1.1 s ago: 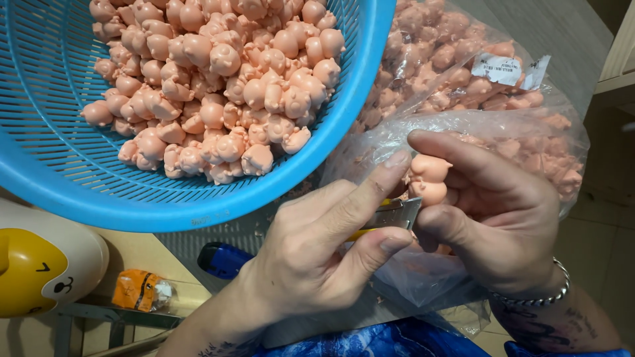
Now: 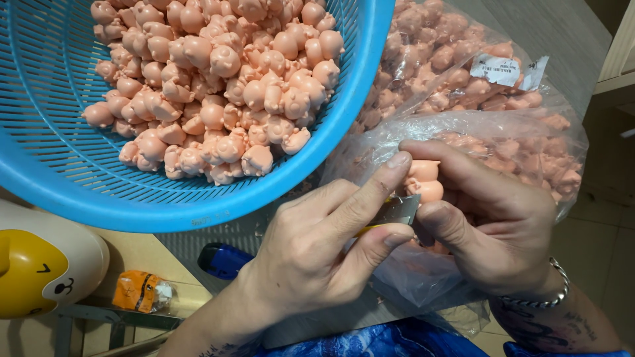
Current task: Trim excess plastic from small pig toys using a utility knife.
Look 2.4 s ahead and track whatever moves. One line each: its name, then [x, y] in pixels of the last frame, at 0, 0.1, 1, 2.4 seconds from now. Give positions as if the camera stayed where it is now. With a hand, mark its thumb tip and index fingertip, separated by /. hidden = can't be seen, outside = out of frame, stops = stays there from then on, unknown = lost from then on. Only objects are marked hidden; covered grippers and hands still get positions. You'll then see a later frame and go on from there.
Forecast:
yellow utility knife: [391, 213] [391, 214] [391, 217] [376, 213]
left hand: [403, 231]/[401, 162] [403, 231]/[402, 162] [403, 234]/[407, 172] [391, 232]/[388, 154]
right hand: [423, 215]/[413, 149] [419, 218]/[412, 149] [417, 215]/[417, 153] [417, 212]/[421, 136]

